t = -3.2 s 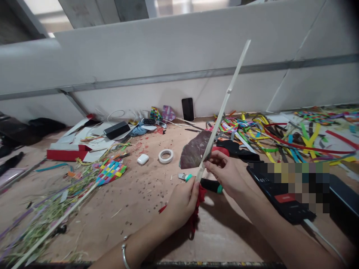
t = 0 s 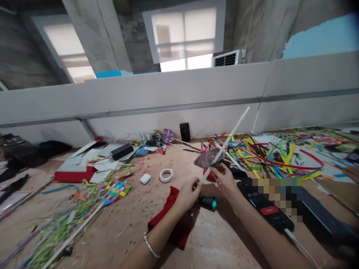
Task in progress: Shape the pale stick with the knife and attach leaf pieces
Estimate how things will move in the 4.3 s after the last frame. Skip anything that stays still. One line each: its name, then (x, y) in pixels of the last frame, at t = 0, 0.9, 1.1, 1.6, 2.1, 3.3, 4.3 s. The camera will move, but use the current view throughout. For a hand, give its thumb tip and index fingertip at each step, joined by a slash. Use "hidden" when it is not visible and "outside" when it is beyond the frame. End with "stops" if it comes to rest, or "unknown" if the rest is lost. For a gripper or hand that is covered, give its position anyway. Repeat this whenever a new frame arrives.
pale green bamboo stick: (223, 149) (221, 139) (215, 133) (227, 138) (232, 149) (209, 130) (223, 136)
brown and green sandpaper piece: (206, 159) (199, 165) (199, 165) (199, 170) (222, 155) (206, 170) (200, 172)
left hand: (204, 185)/(203, 190) (196, 182)/(194, 183) (195, 181)/(193, 184) (200, 183)/(198, 186) (203, 187)/(200, 190) (194, 179)/(193, 185) (202, 188)/(203, 199)
right hand: (212, 168)/(216, 168) (204, 176)/(205, 167) (201, 178)/(202, 169) (200, 181)/(202, 175) (220, 164)/(225, 164) (210, 172)/(204, 170) (200, 181)/(201, 173)

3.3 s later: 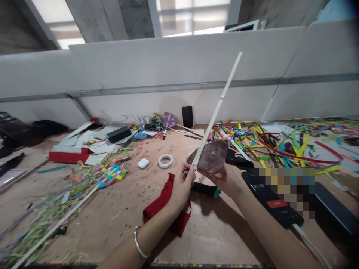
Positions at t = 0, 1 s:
pale green bamboo stick: (217, 110) (233, 118)
brown and green sandpaper piece: (210, 157) (202, 159)
left hand: (195, 167)/(193, 173) (203, 177)/(203, 188)
right hand: (214, 160)/(206, 157) (201, 168)/(203, 160)

